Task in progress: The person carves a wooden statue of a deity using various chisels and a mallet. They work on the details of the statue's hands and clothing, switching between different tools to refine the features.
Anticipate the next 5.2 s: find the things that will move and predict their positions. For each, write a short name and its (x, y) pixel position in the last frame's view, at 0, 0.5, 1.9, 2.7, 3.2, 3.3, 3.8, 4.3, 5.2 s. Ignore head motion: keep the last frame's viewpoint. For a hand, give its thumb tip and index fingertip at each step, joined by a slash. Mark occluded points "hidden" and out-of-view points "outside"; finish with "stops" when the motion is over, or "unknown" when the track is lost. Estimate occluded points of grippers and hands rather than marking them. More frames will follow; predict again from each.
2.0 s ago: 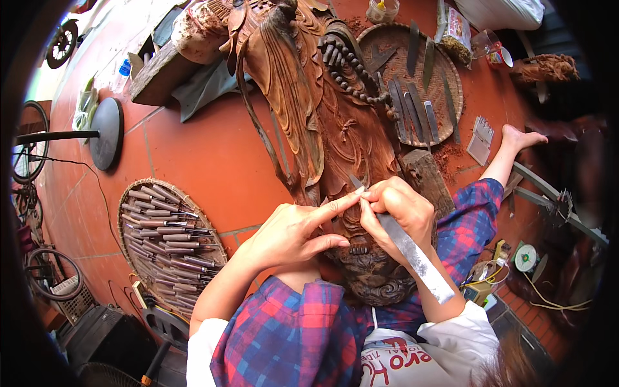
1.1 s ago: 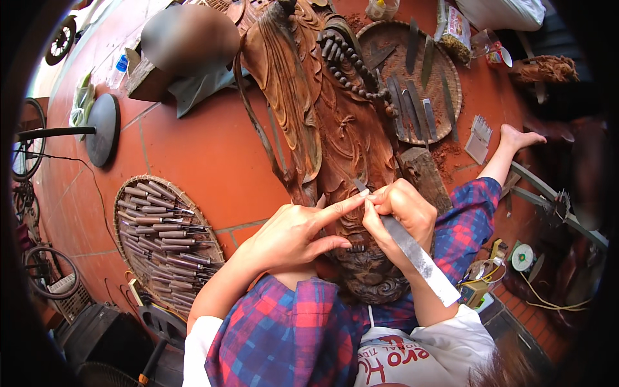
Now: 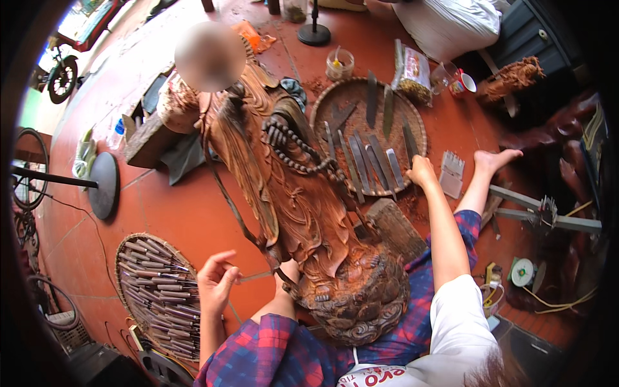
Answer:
left hand: (236, 268)/(231, 251) (272, 284)/(277, 291) (275, 288)/(278, 295) (267, 282)/(273, 283) (268, 283)/(273, 285) (270, 280)/(275, 282) (273, 280)/(279, 283) (274, 296)/(282, 303) (267, 279)/(273, 283)
right hand: (408, 173)/(414, 165) (399, 259)/(403, 246) (387, 283)/(400, 256) (384, 282)/(398, 255) (383, 281)/(398, 255) (387, 279)/(400, 255) (396, 276)/(403, 252) (393, 277)/(402, 254) (387, 279)/(399, 254)

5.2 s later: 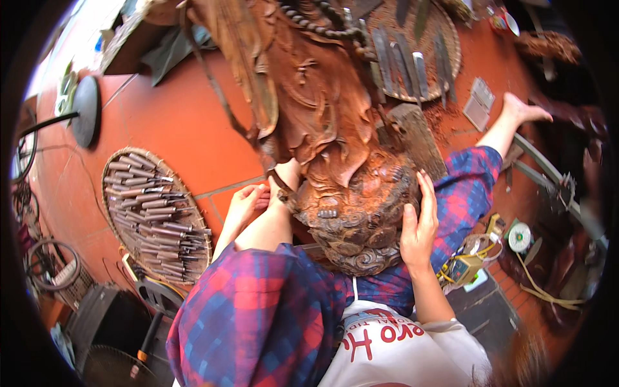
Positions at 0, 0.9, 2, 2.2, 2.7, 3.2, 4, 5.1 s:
left hand: (260, 185)/(268, 190) (260, 188)/(267, 191) (266, 195)/(270, 194) (265, 194)/(268, 192) (260, 191)/(265, 191) (231, 166)/(229, 159) unknown

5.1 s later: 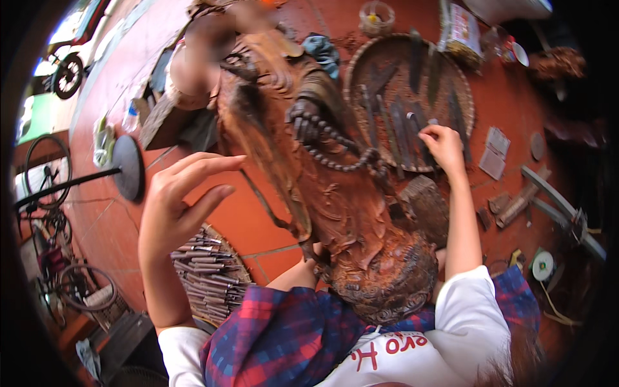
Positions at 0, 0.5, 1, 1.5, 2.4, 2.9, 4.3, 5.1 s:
rough wooden block: (426, 208) (426, 208) (426, 208) (426, 208) (433, 202) (432, 202) (424, 223) (426, 226)
left hand: (231, 190)/(239, 159) (263, 208)/(269, 193) (269, 219)/(270, 193) (249, 211)/(246, 200) (311, 231)/(306, 183) (300, 203)/(305, 168) (279, 205)/(283, 187) (279, 203)/(289, 180)
right hand: (421, 135)/(424, 134) (412, 140)/(415, 138) (414, 143)/(413, 140) (413, 143)/(411, 143) (431, 204)/(442, 185) (430, 204)/(444, 185) (431, 171)/(431, 161) (427, 225)/(424, 201)

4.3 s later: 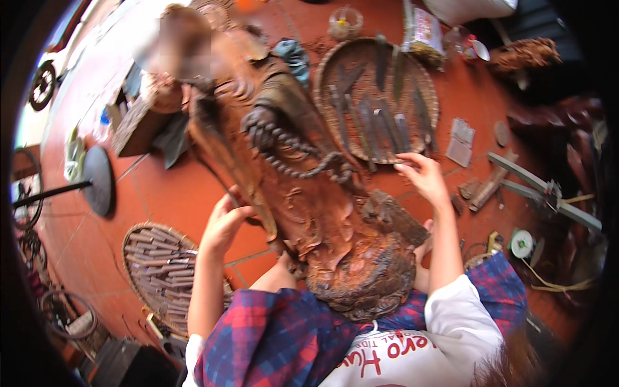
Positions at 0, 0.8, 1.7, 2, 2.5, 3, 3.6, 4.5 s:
long tapered steel chisel: (427, 115) (427, 115) (427, 115) (424, 115) (491, 115) (301, 201) (285, 210) (251, 226)
carved wooden deity statue: (287, 179) (290, 178) (283, 167) (280, 155) (248, 160) stops
left hand: (247, 209)/(250, 191) (248, 207)/(256, 184) (245, 210)/(252, 190) (259, 213)/(264, 185) (216, 195)/(207, 172) (240, 230)/(241, 207) (266, 213)/(266, 169) (272, 228)/(271, 177)
right hand: (397, 166)/(397, 156) (398, 220)/(393, 196) (413, 165)/(413, 157) (422, 120)/(429, 116) (495, 142)/(493, 82) (310, 222)/(300, 188) (270, 199)/(282, 192) (274, 212)/(286, 207)

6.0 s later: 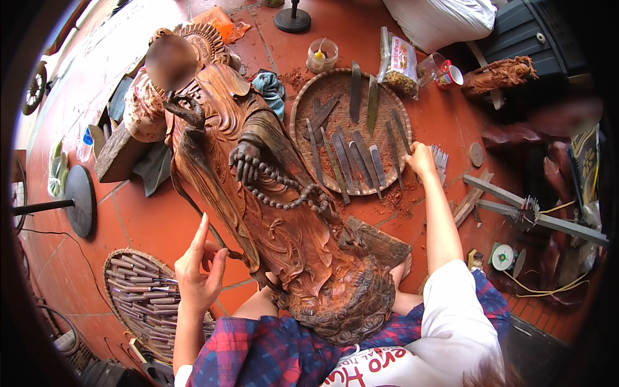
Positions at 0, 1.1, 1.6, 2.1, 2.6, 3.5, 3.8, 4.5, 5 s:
narrow flat steel chisel: (348, 157) (348, 157) (351, 155) (408, 170) (256, 261) (259, 256) (261, 259) (380, 157) hidden
left hand: (220, 251)/(203, 214) (216, 251)/(216, 238) (221, 250)/(221, 239) (219, 248)/(221, 236) (234, 248)/(234, 231) (261, 250)/(259, 208) (258, 251)/(256, 205) (228, 249)/(210, 209) (219, 249)/(202, 215)
right hand: (405, 159)/(413, 152) (339, 174)/(346, 174) (354, 162)/(361, 164) (416, 164)/(417, 135) (388, 223)/(309, 218) (262, 232)/(270, 232) (261, 225)/(272, 230) (374, 157)/(377, 158) (368, 166)/(375, 164)

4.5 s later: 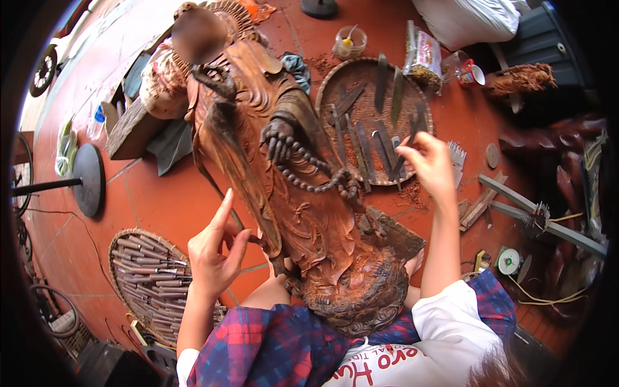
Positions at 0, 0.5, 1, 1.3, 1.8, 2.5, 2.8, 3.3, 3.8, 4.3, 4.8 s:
broad dark tapered chisel: (388, 147) (388, 147) (388, 147) (388, 147) (456, 149) (445, 148) (424, 177) (245, 279) (244, 263) (260, 264) (264, 265)
left hand: (245, 232)/(229, 189) (235, 232)/(220, 195) (234, 229)/(222, 193) (232, 231)/(220, 196) (245, 232)/(247, 207) (235, 233)/(240, 217) (262, 232)/(266, 206) (276, 232)/(277, 226) (280, 221)/(253, 190) (263, 212)/(260, 190) (261, 217)/(262, 191)
right hand: (399, 148)/(402, 149) (388, 157)/(395, 156) (405, 162)/(408, 161) (385, 159)/(393, 155) (438, 136)/(432, 130) (429, 157)/(432, 156) (412, 165)/(406, 155) (238, 306)/(227, 291) (225, 309)/(225, 298) (232, 328)/(253, 295) (230, 312)/(255, 283)

